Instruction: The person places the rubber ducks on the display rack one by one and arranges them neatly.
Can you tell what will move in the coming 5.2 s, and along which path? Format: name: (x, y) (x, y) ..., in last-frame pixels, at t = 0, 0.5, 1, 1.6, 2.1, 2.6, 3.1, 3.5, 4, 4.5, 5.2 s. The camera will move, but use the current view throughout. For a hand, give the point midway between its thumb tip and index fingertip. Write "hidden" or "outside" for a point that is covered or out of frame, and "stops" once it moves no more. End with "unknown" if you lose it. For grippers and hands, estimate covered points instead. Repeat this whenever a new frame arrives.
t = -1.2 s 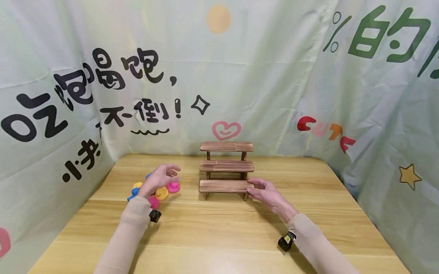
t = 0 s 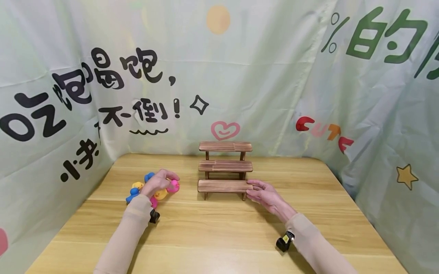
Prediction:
pink rubber duck: (174, 186) (178, 181) (183, 173) (190, 166) (199, 161) (205, 155) (211, 150) (217, 146) (226, 143) (233, 141) (239, 142)
left hand: (180, 185) (183, 178) (188, 169) (198, 168) (205, 160) (209, 154) (219, 150) (223, 144) (232, 144) (239, 140) (247, 142)

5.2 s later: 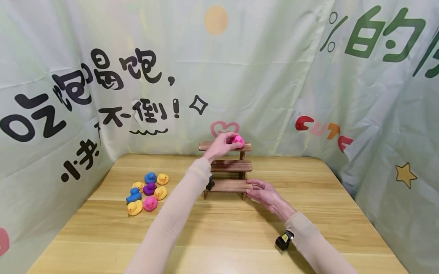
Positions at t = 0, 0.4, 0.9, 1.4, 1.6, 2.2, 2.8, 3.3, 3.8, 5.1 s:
left hand: (246, 142) (245, 142) (246, 143) (246, 143) (246, 143) (244, 142) (232, 141) (219, 148) (208, 155) (179, 174)

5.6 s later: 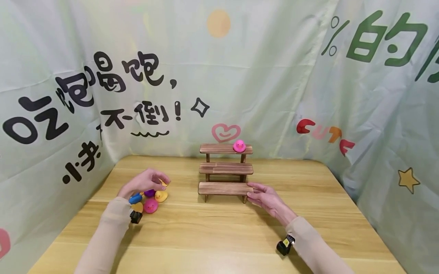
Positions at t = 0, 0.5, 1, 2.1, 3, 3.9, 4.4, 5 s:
yellow rubber duck: (161, 196) (161, 195) (161, 195) (168, 180) (180, 164) (193, 154) (203, 149) (211, 147)
left hand: (170, 186) (164, 194) (164, 195) (171, 181) (184, 166) (200, 155) (208, 149) (216, 147)

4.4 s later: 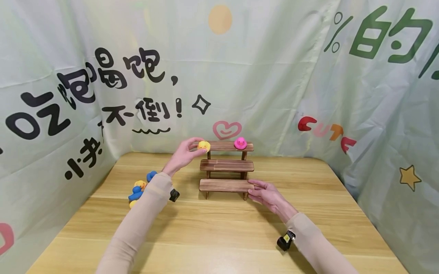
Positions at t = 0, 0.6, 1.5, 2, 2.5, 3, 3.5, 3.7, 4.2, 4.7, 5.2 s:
yellow rubber duck: (204, 146) (212, 144) (221, 143) (225, 142) stops
left hand: (209, 146) (217, 144) (228, 142) (230, 140) (233, 141) (233, 141) (226, 138) (222, 140) (209, 147) (194, 160) (177, 175)

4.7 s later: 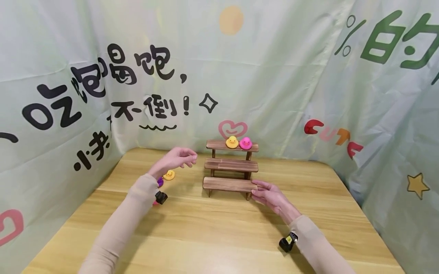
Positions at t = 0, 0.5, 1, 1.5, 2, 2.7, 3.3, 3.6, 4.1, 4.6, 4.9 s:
pink rubber duck: (156, 202) (156, 202) (156, 202) (156, 197) (159, 196) (172, 178) (184, 166) (190, 157) (197, 150) (204, 143) (209, 141)
left hand: (200, 158) (182, 172) (164, 190) (160, 199) (163, 198) (176, 180) (191, 165) (196, 156) (202, 149) (208, 141) (216, 140)

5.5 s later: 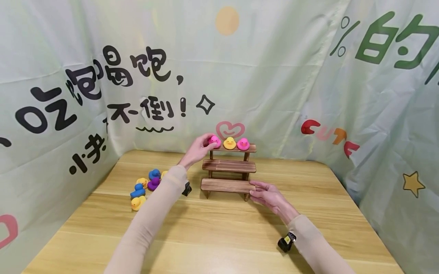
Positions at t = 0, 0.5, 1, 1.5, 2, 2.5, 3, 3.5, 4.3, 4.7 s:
left hand: (220, 140) (223, 142) (223, 141) (214, 139) (209, 141) (197, 144) (183, 150) (173, 158) (161, 169) (153, 181)

